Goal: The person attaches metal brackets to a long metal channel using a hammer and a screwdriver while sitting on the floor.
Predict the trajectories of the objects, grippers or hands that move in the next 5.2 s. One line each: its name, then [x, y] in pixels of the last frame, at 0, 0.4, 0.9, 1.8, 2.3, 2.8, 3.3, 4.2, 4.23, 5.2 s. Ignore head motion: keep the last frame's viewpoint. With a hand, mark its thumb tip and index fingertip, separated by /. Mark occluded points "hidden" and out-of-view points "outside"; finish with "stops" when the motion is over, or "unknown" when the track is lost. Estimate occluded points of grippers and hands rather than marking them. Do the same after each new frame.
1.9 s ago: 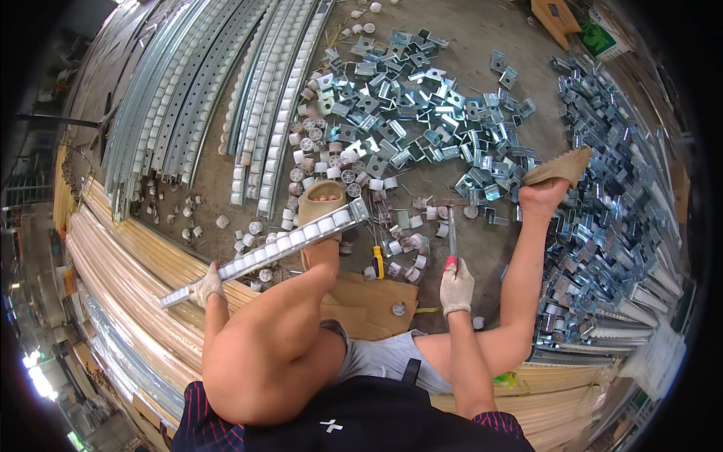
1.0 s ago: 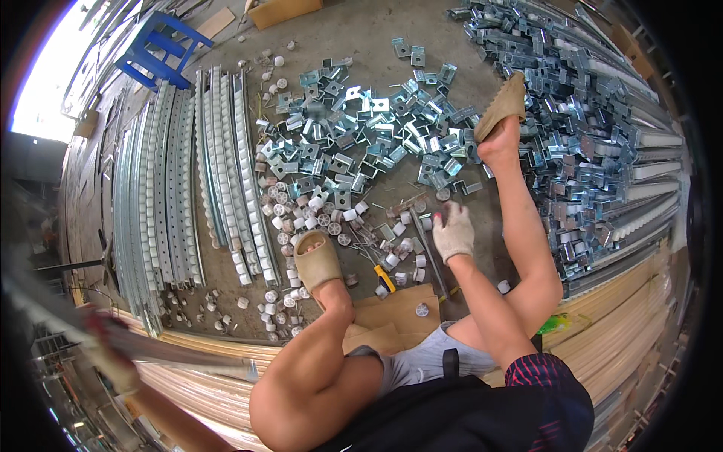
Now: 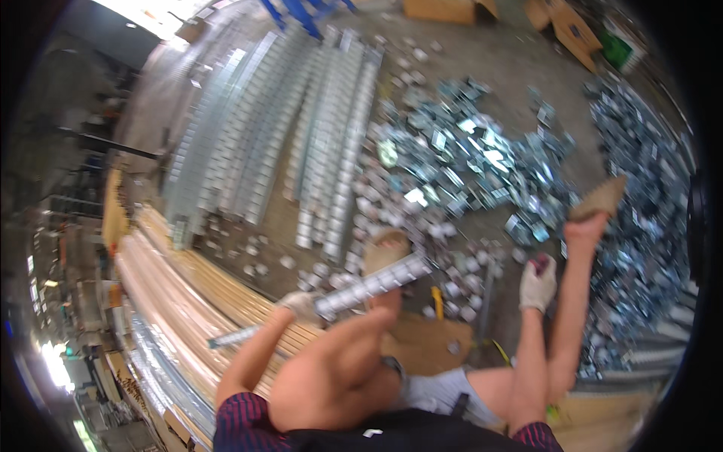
long metal roller channel: [314, 307] [326, 293] [327, 297] [327, 297] [324, 297] [326, 296] [325, 297] [326, 298] [326, 298] [328, 306]
shiny metal bracket: [540, 264] [461, 275] [425, 268] [426, 269] [424, 271] [424, 271] [425, 275] [427, 275] [427, 275] [440, 274]
left hand: [324, 324]/[322, 297] [401, 282]/[382, 264] [412, 257]/[412, 253] [414, 265]/[414, 253] [415, 257]/[412, 254] [416, 258]/[414, 251] [418, 263]/[416, 252] [414, 262]/[417, 253] [414, 261]/[417, 254] [426, 298]/[425, 269]
right hand: [533, 263]/[542, 256] [472, 263]/[471, 260] [430, 265]/[424, 267] [432, 265]/[426, 269] [432, 265]/[426, 268] [433, 266]/[426, 267] [433, 266]/[427, 268] [432, 266]/[426, 268] [432, 266]/[426, 268] [452, 249]/[449, 244]

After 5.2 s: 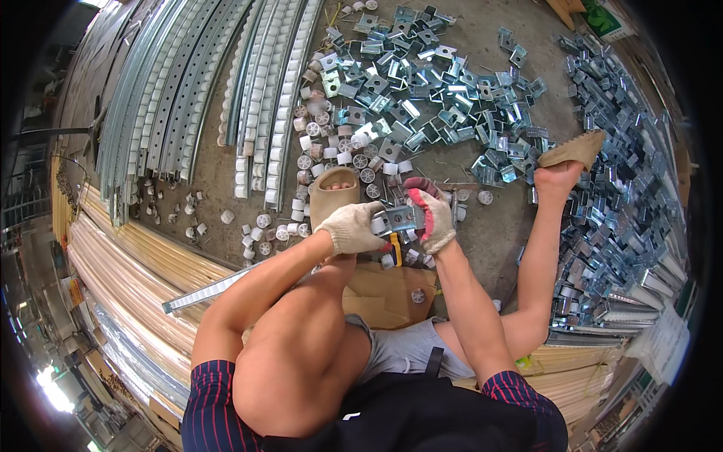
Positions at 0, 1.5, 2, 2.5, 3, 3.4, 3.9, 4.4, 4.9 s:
long metal roller channel: [278, 264] [261, 263] [277, 248] [280, 248] [283, 242] [285, 241] [280, 240] [272, 263] [324, 59]
metal-handled hammer: [453, 224] [451, 254] [473, 230] [471, 226] [492, 220] [446, 228] [452, 217] [446, 223] [438, 230]
shiny metal bracket: [401, 218] [400, 200] [402, 194] [402, 197] [414, 185] [408, 193] [401, 192] [418, 233] [436, 282]
left hand: [387, 247]/[383, 212] [380, 223]/[381, 199] [389, 215]/[382, 190] [387, 224]/[378, 192] [409, 209]/[397, 177] [405, 220]/[393, 178] [317, 244]/[297, 204] [268, 270]/[261, 246] [346, 259]/[353, 212]
right hand: [414, 190]/[410, 184] [453, 221]/[466, 209] [470, 229]/[470, 220] [470, 225]/[469, 211] [485, 221]/[483, 212] [450, 247]/[444, 230] [448, 234]/[459, 215] [385, 233]/[376, 193] [410, 292]/[420, 260]

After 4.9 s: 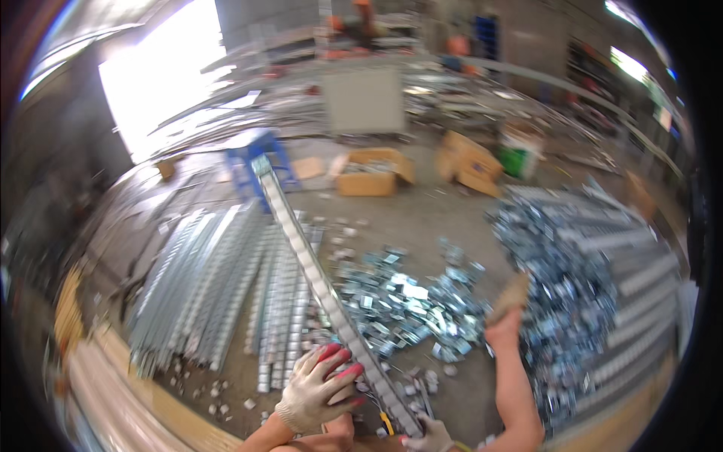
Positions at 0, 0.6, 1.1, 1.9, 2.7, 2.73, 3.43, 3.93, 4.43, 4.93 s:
long metal roller channel: [328, 299] [582, 251] [593, 235] hidden hidden hidden hidden hidden hidden hidden
long metal roller channel: [282, 299] [282, 299] [282, 299] [282, 299] [265, 320] [268, 318] [277, 382] [269, 376] [265, 366] [273, 428]
shiny metal bracket: [416, 431] [543, 334] hidden hidden hidden hidden hidden hidden hidden hidden
left hand: [342, 400]/[344, 371] [336, 430]/[342, 407] [338, 427]/[341, 408] [272, 370]/[246, 362] [280, 321]/[285, 324] [278, 319]/[285, 321] outside [290, 374]/[272, 361] [271, 393]/[266, 388] outside/[270, 442]
right hand: [395, 439]/[401, 419] [558, 280]/[548, 288] [511, 286]/[498, 299] [445, 390]/[442, 394] [412, 414]/[410, 417] [412, 414]/[410, 417] [411, 414]/[408, 417] [412, 422]/[409, 422] [411, 408]/[408, 405] [436, 365]/[428, 341]

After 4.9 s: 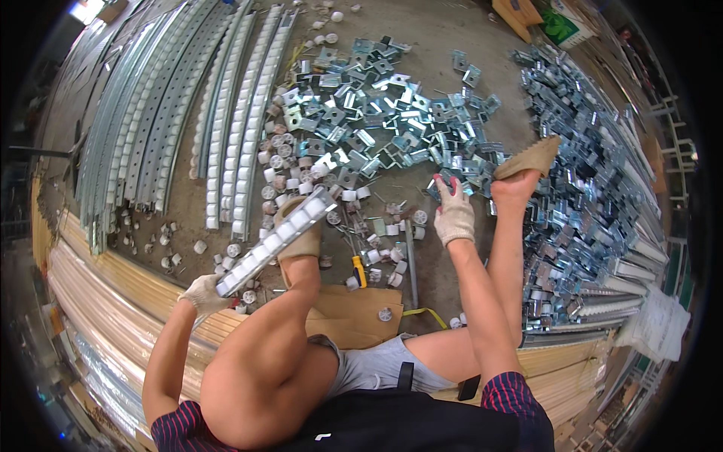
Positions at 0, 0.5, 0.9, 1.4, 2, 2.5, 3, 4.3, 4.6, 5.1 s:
long metal roller channel: [232, 281] [251, 281] [249, 290] [263, 287] [260, 286] [261, 288] [261, 288] [265, 293] stops
shiny metal bracket: hidden hidden hidden [436, 237] [386, 247] [373, 233] [375, 233] [377, 242] [374, 247] [375, 248]
left hand: [242, 306]/[232, 290] [294, 284]/[282, 264] [343, 252]/[331, 232] [347, 254]/[324, 231] [341, 249]/[334, 234] [354, 253]/[339, 235] [352, 254]/[345, 241] [354, 266]/[355, 237] [357, 272]/[352, 251] [358, 267]/[350, 251]
right hand: [439, 209]/[439, 176] [454, 201]/[452, 200] [469, 210]/[471, 190] [456, 223]/[455, 217] [405, 231]/[400, 228] [391, 213]/[386, 212] [395, 208]/[386, 210] [392, 216]/[385, 215] [379, 237]/[380, 232] [385, 226]/[379, 221]

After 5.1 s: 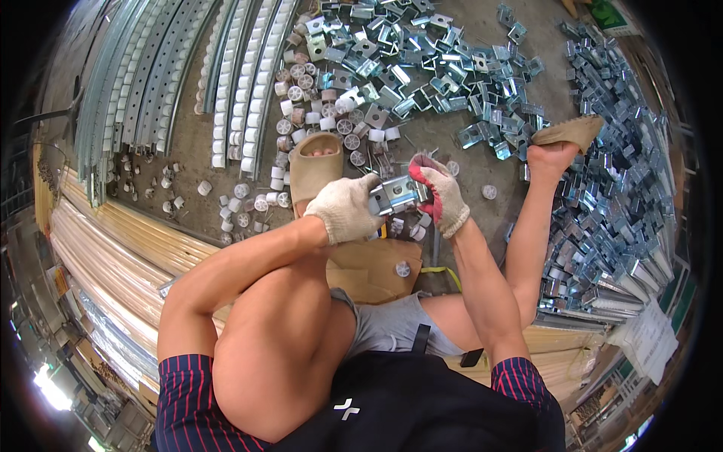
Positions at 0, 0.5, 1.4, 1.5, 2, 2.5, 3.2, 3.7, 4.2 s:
long metal roller channel: [271, 243] [271, 239] [271, 240] [272, 239] [276, 219] [269, 227] stops
metal-handled hammer: [436, 232] [436, 232] [436, 232] [436, 232] [441, 211] [497, 196] [476, 192] [481, 188] [494, 195]
shiny metal bracket: [401, 193] [401, 190] [395, 194] [395, 192] [391, 160] [388, 160] [391, 163] [390, 156] [402, 162]
left hand: [382, 214]/[373, 194] [379, 217]/[376, 184] [376, 219]/[375, 185] [377, 218]/[376, 184] [364, 189]/[367, 155] [364, 187]/[368, 157] [368, 186]/[371, 162] [374, 185]/[366, 144] [373, 198]/[365, 160]
right hand: [415, 170]/[408, 163] [414, 164]/[407, 159] [408, 167]/[401, 170] [407, 168]/[401, 171] [435, 213]/[448, 211] [498, 199]/[483, 204] [476, 196]/[461, 202] [484, 190]/[470, 200] [482, 198]/[469, 205]

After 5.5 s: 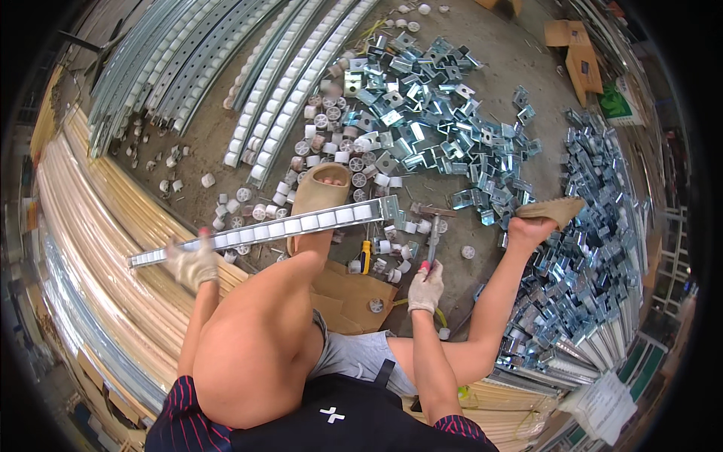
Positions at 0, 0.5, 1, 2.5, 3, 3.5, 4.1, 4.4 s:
long metal roller channel: [260, 233] [211, 204] [74, 117] [251, 224] [250, 225] [246, 223] [253, 229] [254, 228]
yellow-handled screwdriver: [366, 251] [366, 251] [366, 251] [365, 246] [368, 245] [369, 244] [425, 264] [433, 256]
shiny metal bracket: [390, 209] [373, 199] [155, 248] [126, 267] stops
left hand: [199, 232]/[176, 236] [126, 198]/[140, 198] unknown
right hand: [425, 266]/[431, 261] [412, 265]/[423, 258] [413, 263]/[424, 258] [357, 252]/[376, 248] [357, 256]/[377, 246] [363, 249]/[379, 242] [428, 282]/[428, 256] [436, 267]/[434, 245]

